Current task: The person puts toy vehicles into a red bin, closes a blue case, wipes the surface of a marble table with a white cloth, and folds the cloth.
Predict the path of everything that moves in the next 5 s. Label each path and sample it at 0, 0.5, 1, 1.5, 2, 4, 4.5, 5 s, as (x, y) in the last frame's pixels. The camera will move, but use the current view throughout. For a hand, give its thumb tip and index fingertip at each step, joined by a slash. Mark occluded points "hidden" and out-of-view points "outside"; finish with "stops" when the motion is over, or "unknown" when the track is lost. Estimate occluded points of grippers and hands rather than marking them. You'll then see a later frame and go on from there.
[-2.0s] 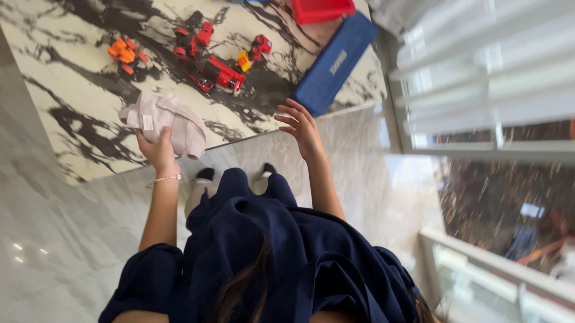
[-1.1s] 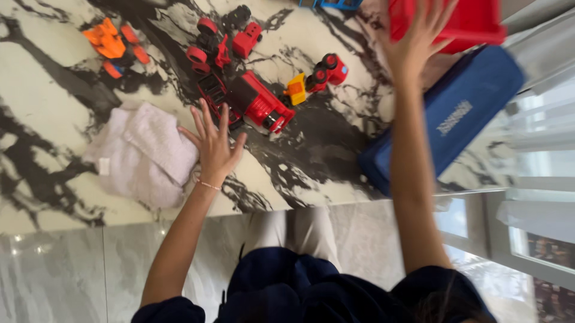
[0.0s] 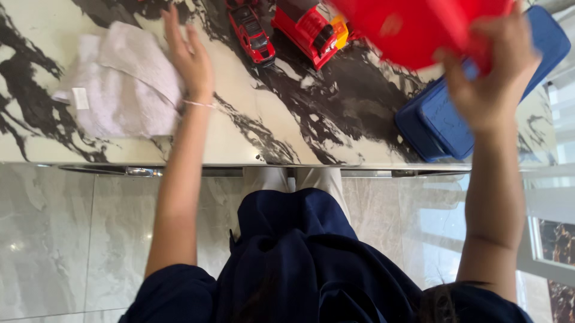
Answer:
red plastic bin: (422, 27) (215, 95) (163, 132) (157, 101) (195, 75) hidden hidden (185, 74)
red and black toy pickup: (252, 34) (252, 34) (252, 34) (244, 27) hidden (200, 70) (194, 78) (204, 79)
left hand: (191, 25)/(173, 3) (36, 79)/(81, 38) (76, 189)/(51, 147) (120, 180)/(96, 169) (129, 130)/(110, 121) unknown
right hand: (442, 55)/(457, 47) (337, 130)/(326, 125) (277, 103)/(259, 95) (246, 48)/outside (259, 48)/(246, 21) (204, 100)/(173, 67) (206, 101)/(164, 63) (297, 7)/outside

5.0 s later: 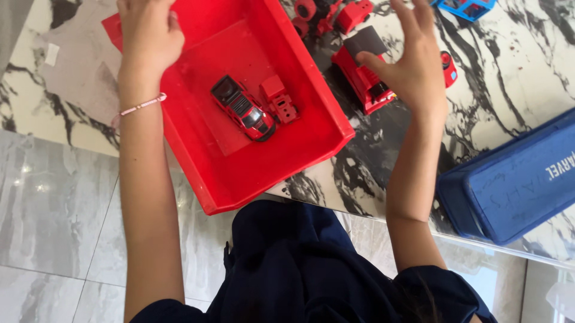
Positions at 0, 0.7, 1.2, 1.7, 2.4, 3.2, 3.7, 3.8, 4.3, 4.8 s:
red plastic bin: (234, 94) (251, 92) (250, 91) (239, 97) (242, 83) (247, 81) (246, 91) (243, 94) (243, 94) (247, 90)
red toy locomotive with dark roof: (364, 70) (364, 58) (383, 44) (283, 95) (284, 132) stops
yellow toy dump bed: (397, 81) (397, 81) (397, 81) (397, 81) (397, 81) (381, 82) (336, 71) (308, 82) (220, 103) (220, 103)
red toy truck with blue windows: (447, 70) (447, 70) (447, 70) (447, 70) (447, 70) (447, 70) (447, 70) (447, 70) (447, 70) (424, 67)
left hand: (162, 20)/(175, 0) (176, 31)/outside (179, 30)/outside (181, 28)/outside (180, 31)/outside (182, 24)/outside (182, 30)/outside stops
right hand: (363, 59)/(391, 2) (355, 75)/(367, 21) (371, 56)/outside (290, 129)/(298, 52) (323, 107)/(331, 28) (383, 93)/(380, 62) (332, 90)/(340, 37) (305, 102)/(303, 50) (278, 103)/(268, 47) (412, 57)/(447, 17)

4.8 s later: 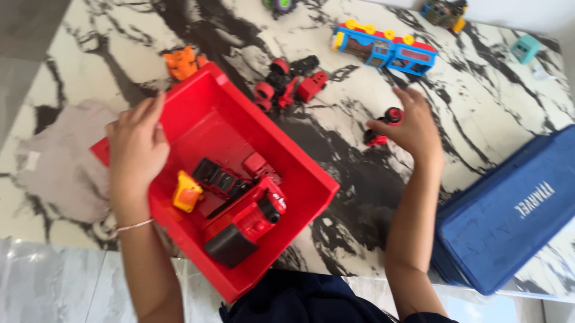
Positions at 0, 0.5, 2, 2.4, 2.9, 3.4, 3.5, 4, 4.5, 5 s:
red toy truck with blue windows: (385, 126) (347, 131) (212, 138) stops
red and black toy tractor: (277, 86) (277, 86) (277, 86) (275, 86) (294, 73) (248, 71) (220, 80) (169, 140) (178, 146) (151, 157)
small red toy truck cab: (312, 86) (312, 86) (312, 86) (312, 86) (312, 86) (312, 86) (312, 86) (301, 93) (297, 92) (244, 158)
left hand: (158, 132)/(161, 94) (166, 134)/(172, 106) (232, 91)/(223, 87) (229, 78)/(224, 80) (285, 102)/(306, 44) (253, 114)/(256, 36) (238, 118)/(222, 43) (195, 160)/(152, 103) (207, 145)/(160, 90) (211, 101)/(197, 63)
right hand: (370, 122)/(394, 86) (335, 153)/(338, 108) (299, 120)/(299, 85) (276, 108)/(283, 67) (297, 92)/(300, 58) (303, 83)/(316, 49) (301, 84)/(315, 56) (292, 109)/(301, 80) (284, 124)/(287, 85) (244, 186)/(228, 149)

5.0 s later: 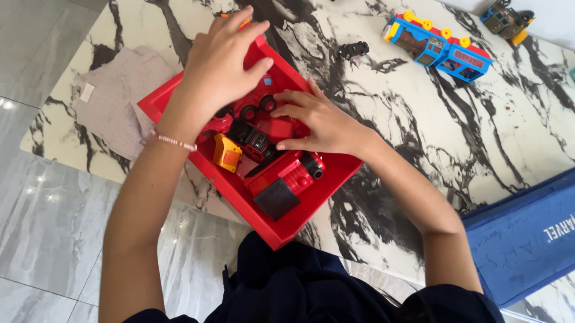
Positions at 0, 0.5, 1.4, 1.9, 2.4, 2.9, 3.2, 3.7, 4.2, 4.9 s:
red plastic bin: (256, 139) (256, 139) (256, 139) (256, 139) (256, 139) (256, 139) (256, 139) (263, 133) (314, 123) (359, 117)
small red toy truck cab: (281, 127) (271, 120) (271, 120) hidden hidden hidden hidden hidden hidden hidden
small black toy car: (353, 50) (353, 49) (354, 46) (327, 74) (315, 133) (319, 147) stops
orange toy monster truck: (235, 20) (236, 7) outside (279, 110) (263, 131) (360, 95) stops
blue toy train with yellow wheels: (438, 47) (438, 47) (438, 47) (438, 47) (438, 47) (438, 47) (438, 47) (439, 48) (426, 50) (442, 25)
left hand: (268, 62)/(262, 22) (275, 34)/outside (238, 12)/outside (257, 140)/(298, 93) (278, 144)/(306, 91) (312, 119)/(337, 73) (370, 77)/(391, 30) (347, 148)/(370, 143) (380, 110)/(395, 107) (420, 18)/outside
right hand: (282, 150)/(274, 112) (320, 57)/(317, 12) (349, 48)/(342, 38) (315, 86)/(308, 65) (321, 146)/(307, 126) (344, 124)/(331, 104) (398, 70)/(399, 47) (436, 80)/(455, 41) (438, 76)/(461, 46) (452, 56)/(484, 21)

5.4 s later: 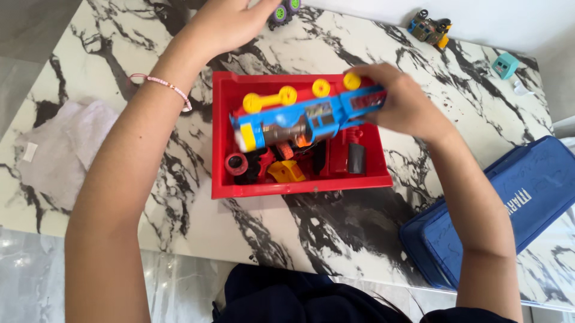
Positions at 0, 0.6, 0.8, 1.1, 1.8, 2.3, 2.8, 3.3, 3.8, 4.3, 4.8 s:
red plastic bin: (299, 135) (299, 135) (299, 135) (299, 135) (299, 135) (299, 135) (299, 135) (302, 134) (323, 89) (334, 66) (332, 72)
blue toy train with yellow wheels: (310, 115) (309, 161) (306, 162) (307, 160) (307, 162) (312, 152) (326, 164) (326, 164) (341, 113) (335, 70) (336, 68)
toy truck with purple and green wheels: (284, 11) (284, 11) (284, 4) (283, 8) (306, 40) (298, 103) (262, 121) (295, 55) stops
left hand: outside/(270, 4) (285, 25)/(282, 16) (289, 24)/(287, 11) (286, 26)/(293, 8) (298, 43)/(303, 23) (287, 104)/(295, 78) (279, 128)/(284, 91) (242, 136)/(230, 96) (260, 86)/(260, 49) (278, 59)/(277, 32) (273, 60)/(275, 33)
right hand: (356, 115)/(353, 71) (341, 167)/(314, 108) (339, 155)/(310, 96) (336, 120)/(313, 73) (342, 113)/(326, 69) (362, 141)/(347, 87) (407, 152)/(400, 105) (365, 124)/(373, 94) (366, 115)/(346, 75) (359, 89)/(364, 47) (420, 16)/(429, 9)

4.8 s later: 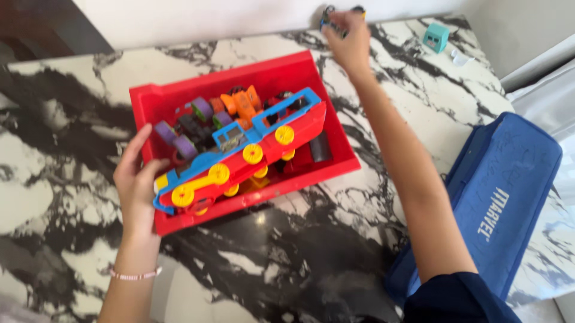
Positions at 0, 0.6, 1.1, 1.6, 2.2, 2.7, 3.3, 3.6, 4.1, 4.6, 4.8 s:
red plastic bin: (243, 142) (241, 133) (246, 130) (241, 112) (252, 74) (252, 78) (252, 66) stops
olive and grey toy locomotive: (332, 22) (332, 22) (332, 22) (332, 22) (332, 22) (332, 22) outside (250, 32) (262, 50) stops
yellow and black toy excavator: (359, 13) (359, 13) (359, 13) (359, 13) (359, 13) (359, 13) (359, 13) (359, 13) (359, 13) (351, 26) (350, 29)
left hand: (162, 162)/(150, 127) (159, 151)/(151, 124) (161, 144)/(151, 117) (179, 148)/(165, 126) (182, 92)/(173, 70) (182, 86)/(177, 66) (182, 79)/(175, 58) (182, 79)/(175, 54) (184, 87)/(177, 64) (189, 79)/(179, 56) (189, 84)/(179, 61)
right hand: (323, 31)/(329, 19) (353, 78)/(357, 66) (350, 123)/(352, 111) (366, 97)/(368, 80) (358, 65)/(366, 47) (331, 48)/(340, 20) outside (266, 13)/outside outside (346, 42)/(354, 10) (347, 44)/(351, 19)

